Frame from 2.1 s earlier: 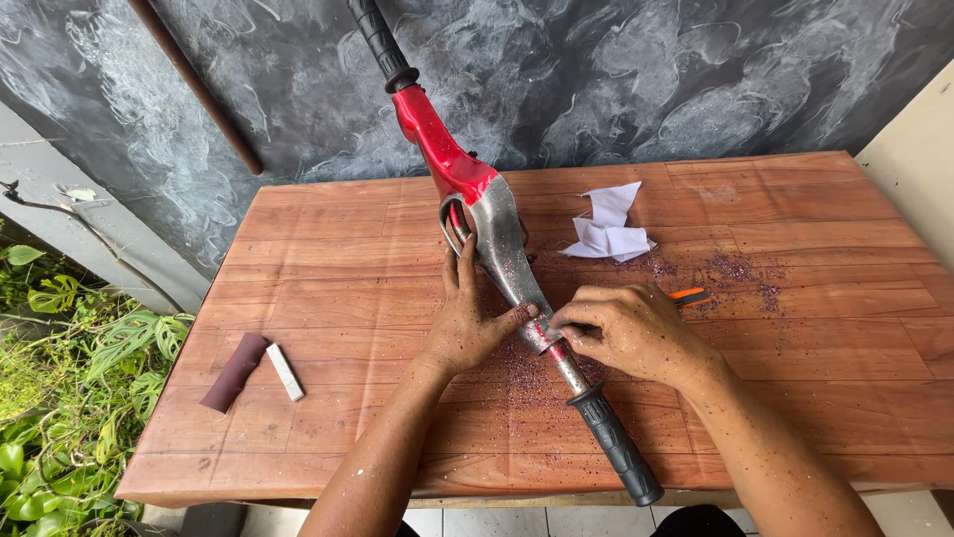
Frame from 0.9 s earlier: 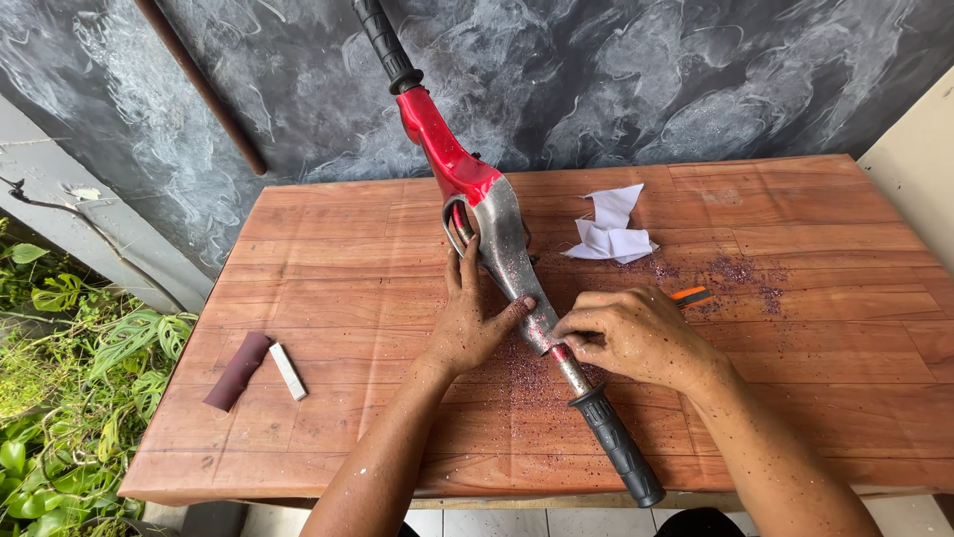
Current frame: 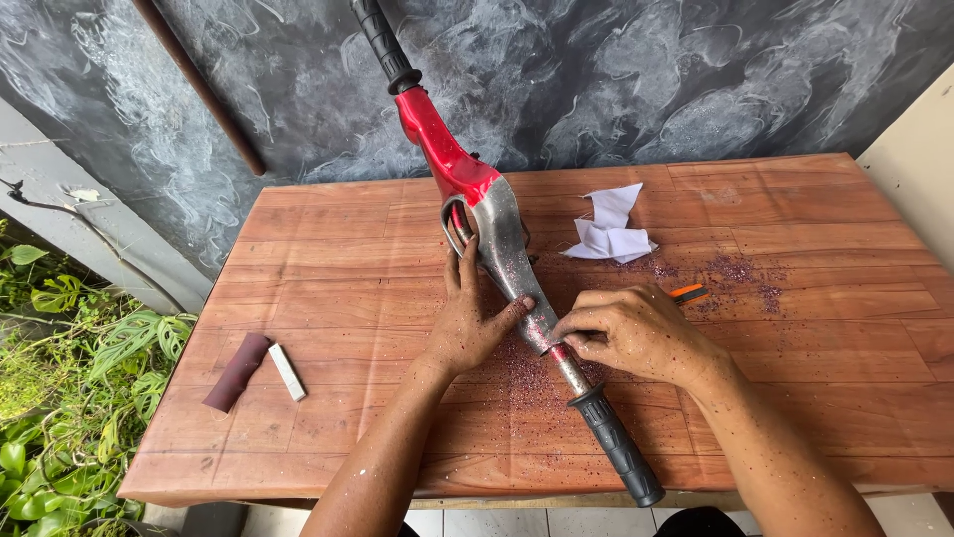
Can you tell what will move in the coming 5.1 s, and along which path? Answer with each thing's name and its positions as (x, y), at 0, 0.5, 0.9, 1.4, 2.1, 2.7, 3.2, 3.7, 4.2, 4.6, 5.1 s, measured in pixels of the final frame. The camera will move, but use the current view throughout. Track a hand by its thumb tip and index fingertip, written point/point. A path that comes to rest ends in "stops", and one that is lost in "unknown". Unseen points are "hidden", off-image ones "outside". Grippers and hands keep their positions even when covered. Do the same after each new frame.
orange utility knife: (632, 312) (632, 307) (630, 309) (626, 308) (626, 306) (615, 305) (613, 309) (624, 294) (654, 311) (634, 363) (634, 363)
left hand: (539, 295)/(476, 228) (538, 296)/(478, 229) (539, 296)/(478, 229) (538, 296)/(478, 229) (537, 296)/(477, 230) (534, 294)/(479, 232) (535, 293)/(480, 230) (529, 285)/(481, 231) (528, 282)/(472, 226) (534, 282)/(465, 223) (533, 283)/(452, 224)
right hand: (570, 335)/(565, 340) (564, 328)/(565, 330) (565, 332)/(568, 335) (568, 335)/(566, 335) (565, 330)/(566, 329) (557, 328)/(559, 329) (554, 333)/(559, 336) (570, 310)/(563, 306) (597, 312)/(589, 301) (607, 260)/(612, 247) (604, 210)/(598, 218)

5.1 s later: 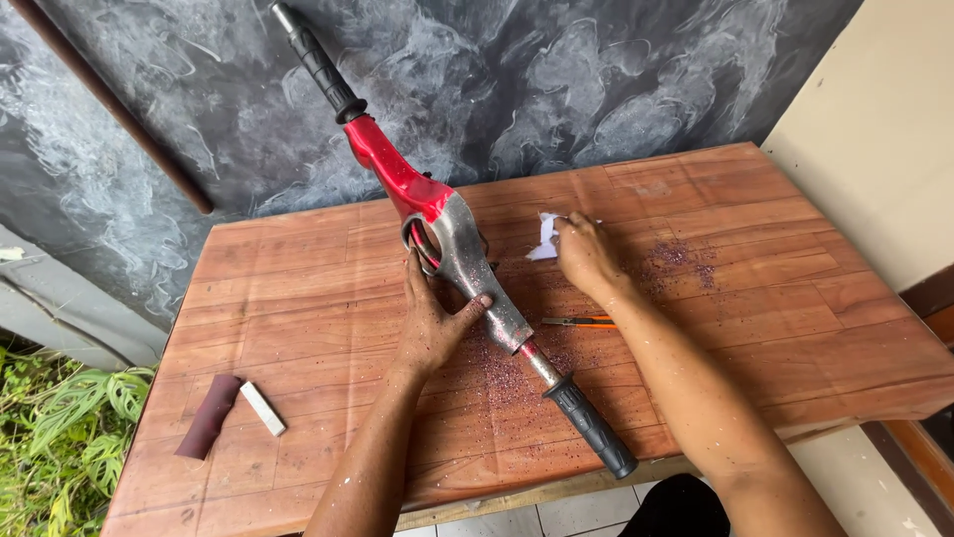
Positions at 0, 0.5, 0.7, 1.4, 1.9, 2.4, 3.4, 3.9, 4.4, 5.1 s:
white cloth: (550, 236) (448, 201) (439, 262) (494, 300) (478, 305) (500, 257) (471, 218) (534, 348) (461, 255) (587, 274)
left hand: (494, 291)/(413, 244) (473, 289)/(414, 246) (434, 277)/(410, 243) (449, 272)/(410, 251) (442, 274)/(410, 249) (469, 279)/(408, 249) (454, 273)/(408, 247) (462, 270)/(409, 246) (452, 269)/(407, 246) (481, 283)/(411, 239)
right hand: (553, 218)/(549, 226) (451, 228)/(442, 218) (463, 284)/(455, 279) (502, 289)/(501, 276) (498, 311)/(482, 314) (527, 253)/(507, 253) (489, 246)/(476, 234) (540, 351)/(535, 363) (470, 279)/(457, 275) (579, 266)/(573, 266)

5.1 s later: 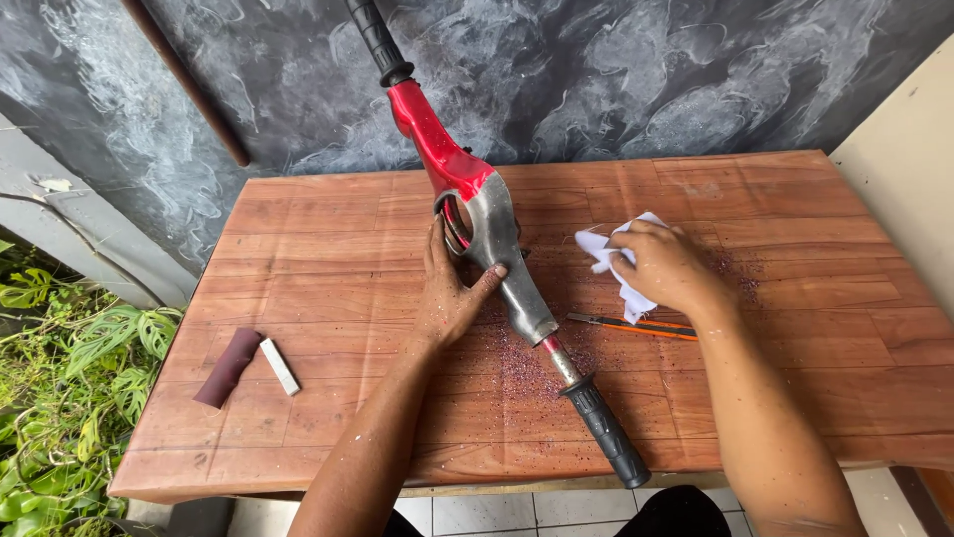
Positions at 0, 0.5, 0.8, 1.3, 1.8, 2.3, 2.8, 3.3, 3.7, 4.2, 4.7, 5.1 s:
orange utility knife: (634, 325) (630, 321) (627, 330) (593, 296) (582, 287) (595, 285) (595, 292) (592, 297) (596, 296) (614, 298) (621, 299) (625, 308)
left hand: (508, 262)/(439, 210) (510, 264)/(443, 212) (517, 266)/(446, 191) (519, 264)/(448, 189) (520, 266)/(451, 192) (519, 264)/(443, 193) stops
right hand: (613, 253)/(606, 253) (608, 332)/(595, 292) (594, 311)/(580, 287) (563, 300)/(558, 292) (540, 298)/(541, 292) (547, 304)/(549, 299) (538, 311)/(543, 305) (540, 310)/(543, 312) (540, 320)/(551, 322) (556, 334)/(570, 333) (557, 333)/(571, 333) (558, 343)/(564, 340)

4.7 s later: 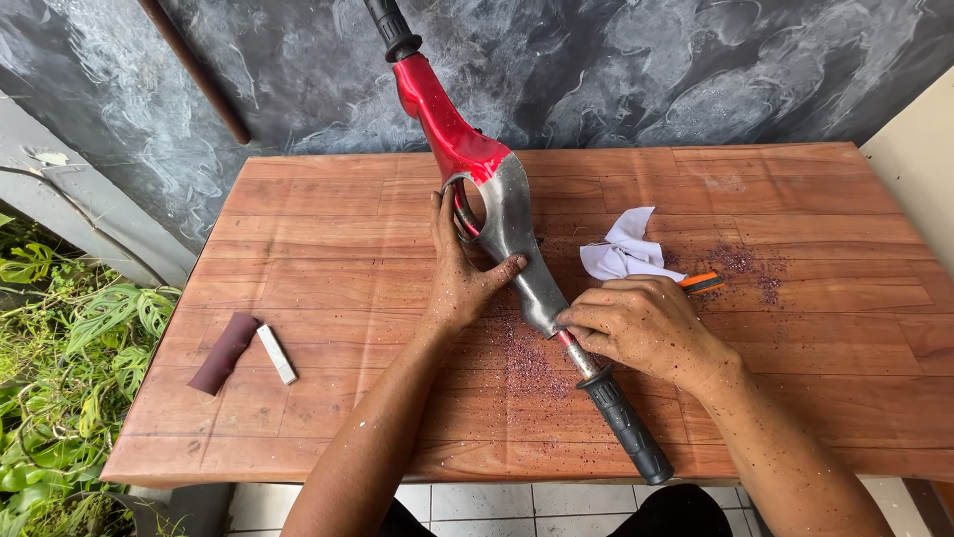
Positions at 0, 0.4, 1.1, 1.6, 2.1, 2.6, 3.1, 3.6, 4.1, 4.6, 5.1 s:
red and silver scooter handlebar: (496, 192) (497, 192) (496, 194) (494, 192) (495, 191) (509, 182) (531, 206) (541, 220) (544, 212) (543, 210) (538, 205)
orange utility knife: (644, 298) (645, 307) (641, 307) (635, 302) (670, 350) (670, 350) (670, 350) (670, 350) (670, 350) (670, 350) (656, 305)
left hand: (529, 256)/(452, 178) (529, 254)/(452, 178) (529, 256)/(454, 177) (530, 254)/(448, 173) (527, 258)/(452, 168) (513, 236)/(474, 149) (491, 231)/(492, 137) (512, 264)/(470, 186) (495, 275)/(471, 201) (496, 267)/(475, 197) (517, 242)/(475, 189)
right hand: (569, 329)/(584, 330) (568, 339)/(575, 336) (566, 330)/(570, 335) (593, 301)/(583, 277) (531, 333)/(542, 245) (550, 323)/(549, 231) (629, 323)/(609, 242) (645, 266)/(631, 199) (633, 208)/(614, 154) (621, 253)/(619, 248) (615, 302)/(596, 266)

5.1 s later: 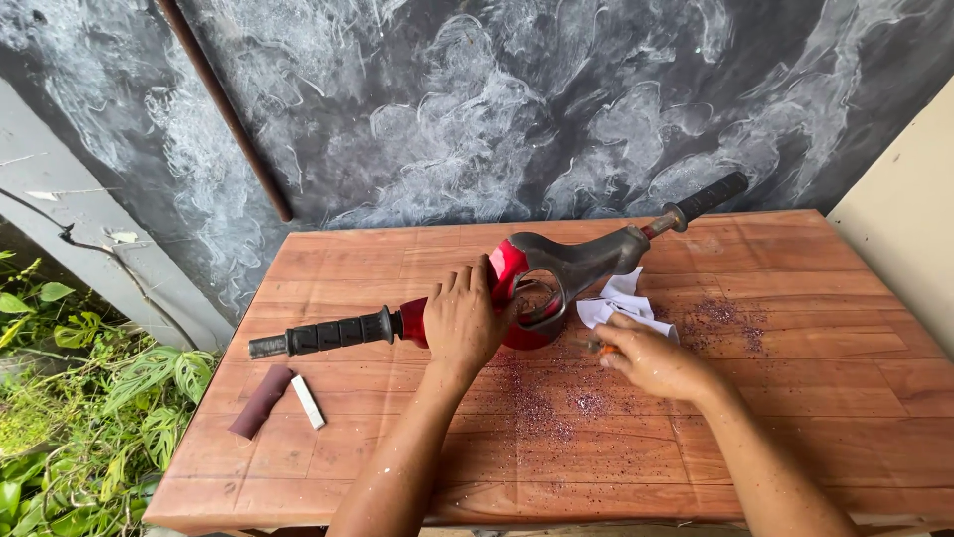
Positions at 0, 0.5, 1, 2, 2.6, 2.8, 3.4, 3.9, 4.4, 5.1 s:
red and silver scooter handlebar: (534, 274) (522, 283) (540, 285) (568, 289) (566, 292) (568, 291) (569, 283) stops
orange utility knife: (634, 355) (572, 262) (597, 280) (643, 279) (630, 288) (637, 293) (650, 291) (643, 282) stops
left hand: (517, 305)/(481, 260) (524, 313)/(487, 265) (528, 316)/(501, 264) (558, 309)/(542, 259) (557, 309)/(545, 263) (560, 307)/(547, 260) (551, 303)/(552, 254) (556, 299)/(551, 249) stops
right hand: (604, 359)/(587, 327) (534, 258)/(529, 250) (557, 264)/(550, 250) (581, 263)/(580, 260) (581, 271)/(580, 264) (584, 267)/(584, 262) stops

